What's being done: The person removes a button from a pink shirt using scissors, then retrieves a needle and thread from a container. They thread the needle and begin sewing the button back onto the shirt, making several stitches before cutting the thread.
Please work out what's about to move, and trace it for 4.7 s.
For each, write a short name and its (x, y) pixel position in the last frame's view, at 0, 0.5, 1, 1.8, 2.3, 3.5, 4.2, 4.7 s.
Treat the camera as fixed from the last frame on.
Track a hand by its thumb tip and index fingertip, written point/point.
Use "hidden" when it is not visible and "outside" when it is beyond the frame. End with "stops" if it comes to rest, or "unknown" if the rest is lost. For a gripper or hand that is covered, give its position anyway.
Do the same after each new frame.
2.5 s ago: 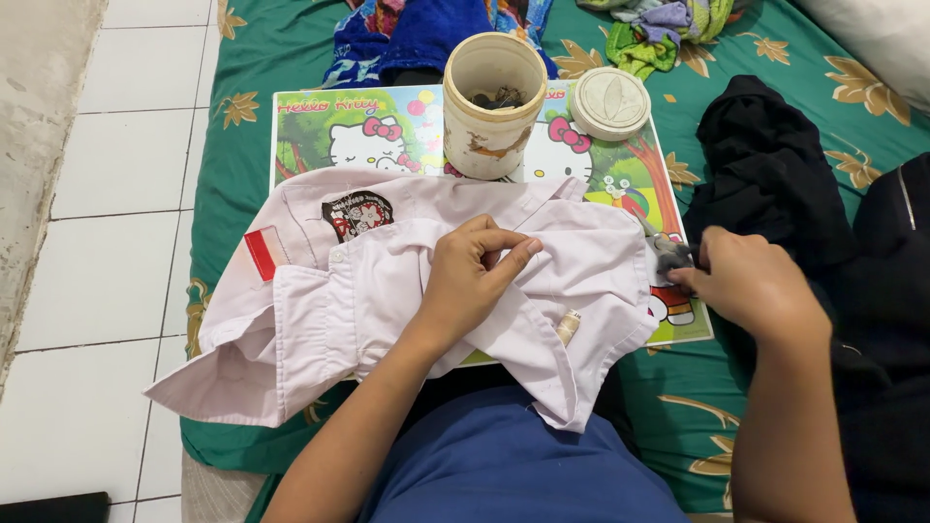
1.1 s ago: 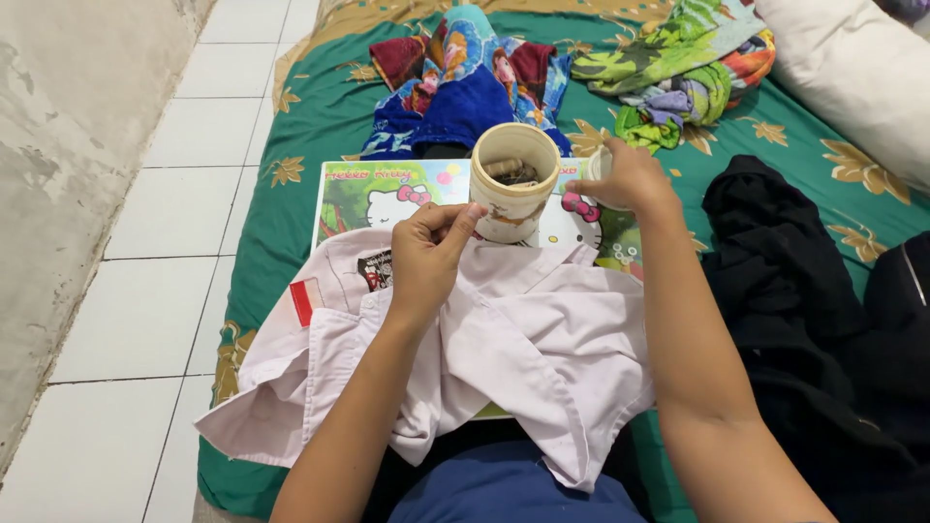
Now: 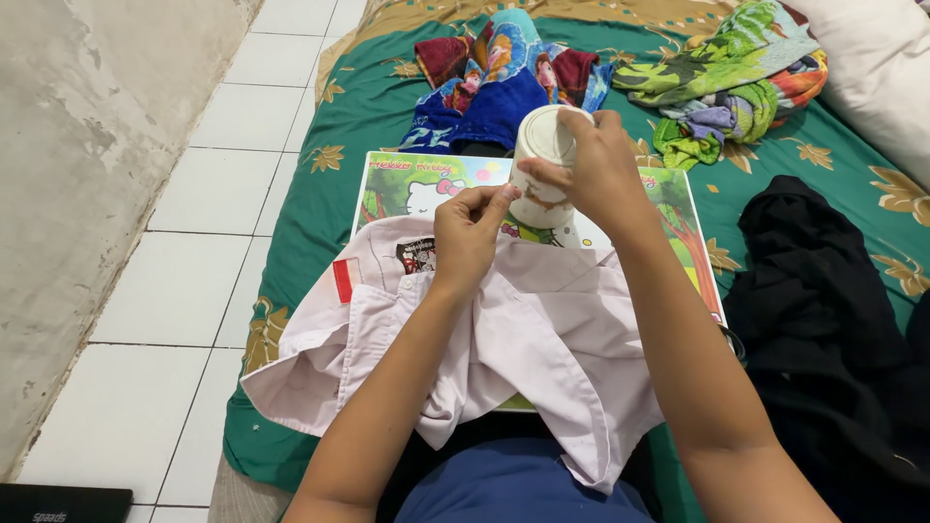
round white container lid: (552, 137) (566, 131) (579, 129) stops
needle with white thread: hidden hidden hidden (535, 230) (532, 255) (551, 282) (557, 294) (552, 300)
left hand: (510, 188)/(518, 189) (515, 174)/(526, 180) (525, 179)/(536, 187) (523, 236)/(537, 236) (519, 251)/(520, 253) (541, 285)/(543, 288) (550, 297)/(551, 291) (539, 304)/(539, 298)
right hand: (521, 171)/(561, 114) (568, 198)/(623, 100) (549, 194)/(621, 114) (528, 263)/(557, 245) (555, 264)/(562, 259) (560, 307)/(577, 290) (560, 309)/(568, 302) (554, 323)/(557, 310)

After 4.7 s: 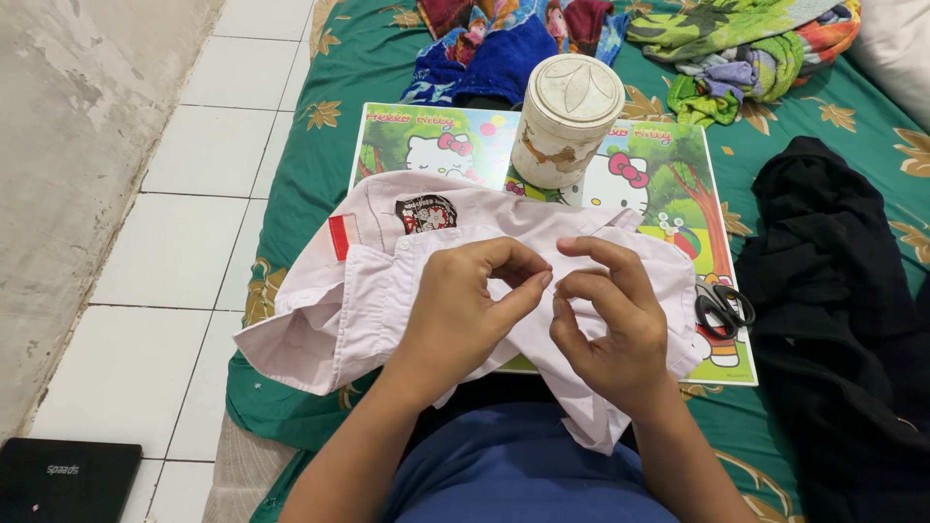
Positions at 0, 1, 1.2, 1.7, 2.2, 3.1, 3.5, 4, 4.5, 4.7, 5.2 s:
needle with white thread: (554, 279) (565, 308) (568, 309) (570, 308) (569, 314) (568, 318) (569, 317) (566, 319) (565, 320) (564, 313) (537, 293)
left hand: (540, 282)/(540, 277) (558, 313)/(544, 301) (557, 314)/(551, 302) (564, 323)/(558, 301) (555, 336)/(559, 309) (560, 330)/(551, 312) (561, 330)/(550, 313) (558, 329)/(550, 313) (550, 339)/(556, 317) (540, 330)/(553, 316) (532, 297)/(526, 286)
right hand: (555, 303)/(559, 289) (576, 312)/(574, 303) (574, 317)/(573, 308) (571, 320)/(574, 307) (573, 325)/(571, 320) (573, 333)/(575, 321) (573, 328)/(579, 318) (570, 334)/(575, 320) (571, 333)/(569, 318) (569, 322)/(563, 312) (549, 298)/(546, 297)

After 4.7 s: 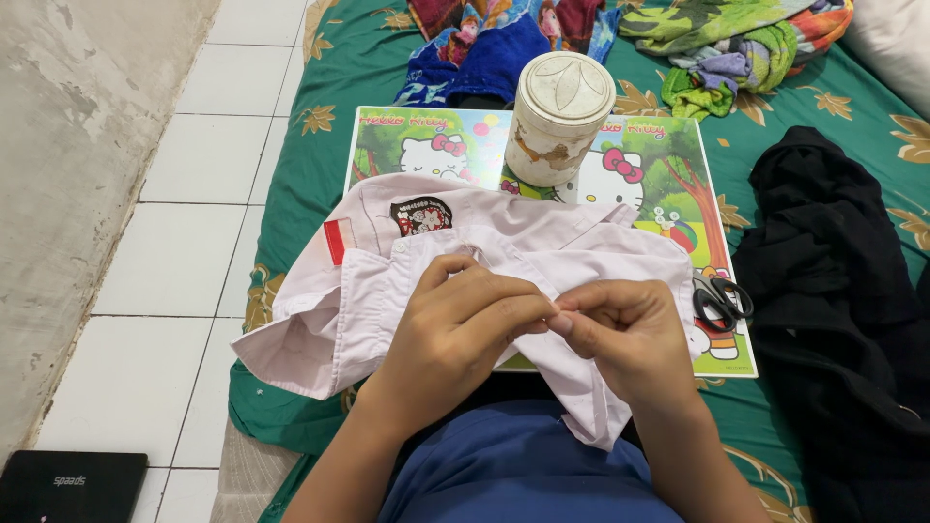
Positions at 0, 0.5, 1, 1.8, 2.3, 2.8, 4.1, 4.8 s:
pale pink shirt: (411, 273) (411, 273) (411, 273) (411, 273) (411, 273) (411, 273) (411, 273) (468, 271)
needle with white thread: (555, 309) (529, 290) (604, 245) (695, 211) (736, 210) (896, 195) (550, 262) (688, 185)
left hand: (530, 328)/(543, 313) (524, 295)/(517, 284) (372, 207)/(362, 198) (245, 166)/(241, 166) (261, 169)/(253, 169) (355, 193)/(350, 178) (319, 153)/(227, 106) (464, 188)/(454, 184)
right hand: (562, 318)/(555, 308) (542, 295)/(538, 294) (611, 253)/(611, 249) (697, 214)/(700, 211) (741, 208)/(742, 212) (895, 201)/(886, 221) (554, 268)/(550, 271) (677, 216)/(680, 213)

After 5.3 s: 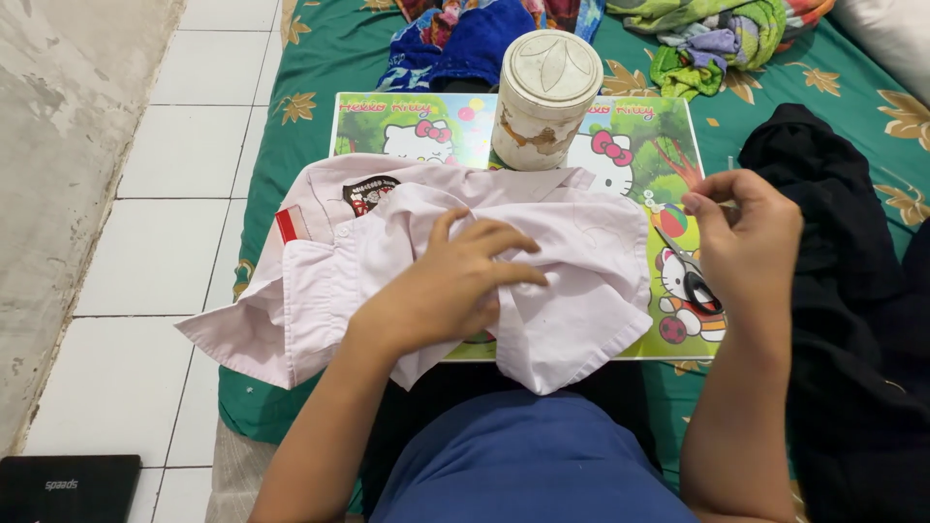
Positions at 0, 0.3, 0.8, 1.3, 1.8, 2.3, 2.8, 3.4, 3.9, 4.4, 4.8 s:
pale pink shirt: (421, 261) (430, 261) (451, 283) (453, 297) (414, 262) stops
needle with white thread: (729, 174) (751, 175) (658, 223) (692, 228) (678, 248) (728, 231) (616, 271) (649, 255) (581, 291) (579, 298) (581, 300)
left hand: (488, 306)/(540, 284) (576, 316)/(544, 309) (537, 193)/(532, 245) (532, 252)/(539, 239) (541, 250)/(548, 250) (543, 264)/(554, 256) (553, 292)/(553, 288) (549, 300)/(551, 290) (557, 307)/(561, 301) stops
right hand: (693, 200)/(698, 200) (716, 203)/(718, 203) (625, 233)/(630, 235) (660, 232)/(665, 230) (653, 250)/(649, 248) (667, 250)/(664, 246) (581, 276)/(572, 272) (662, 265)/(622, 241) (600, 298)/(589, 297) (604, 316)/(589, 315) (606, 318)/(590, 315)

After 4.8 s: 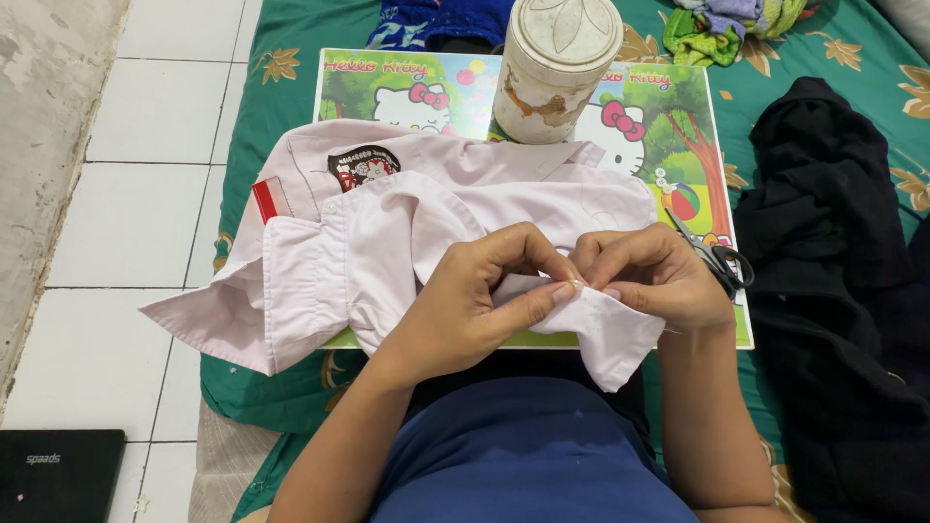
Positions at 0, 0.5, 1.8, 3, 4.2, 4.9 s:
needle with white thread: (587, 283) (585, 283) (589, 292) (582, 242) (858, 245) (854, 280)
left hand: (561, 295)/(561, 286) (564, 299)/(563, 287) (574, 308)/(570, 301) (570, 249)/(558, 248) (506, 213)/(500, 210) (506, 214)/(501, 213)
right hand: (613, 302)/(595, 299) (608, 302)/(592, 301) (599, 306)/(593, 311) (585, 269)/(596, 239) (703, 259)/(708, 262) (802, 262)/(812, 258)

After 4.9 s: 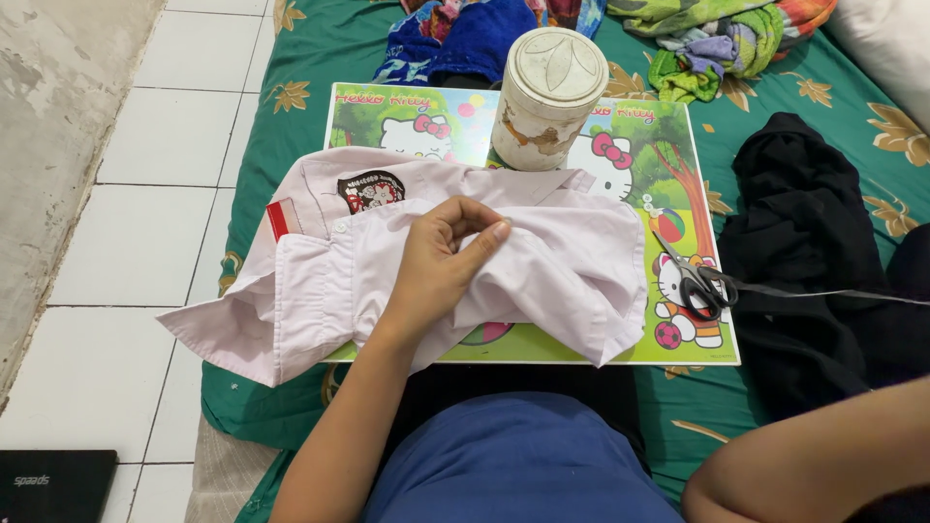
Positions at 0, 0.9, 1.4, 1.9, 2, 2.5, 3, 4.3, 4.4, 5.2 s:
needle with white thread: (828, 293) (582, 281) (576, 299) (574, 299) (577, 305) (585, 302) (576, 293) (721, 282) (772, 275) (583, 294)
left hand: (504, 231)/(500, 230) (560, 306)/(562, 292) (561, 307)/(563, 300) (561, 307)/(563, 298) (560, 312)/(564, 299) (556, 306)/(558, 301) (556, 306)/(558, 303) (551, 299)/(547, 303) (551, 297)/(549, 298) (557, 301)/(555, 305)
right hand: (781, 276)/(789, 273) (598, 287)/(598, 280) (586, 297)/(587, 295) (583, 290)/(595, 285) (583, 295)/(596, 292) (596, 306)/(605, 290) (586, 295)/(583, 285) (689, 285)/(686, 281) (758, 280)/(759, 271) (594, 299)/(604, 289)

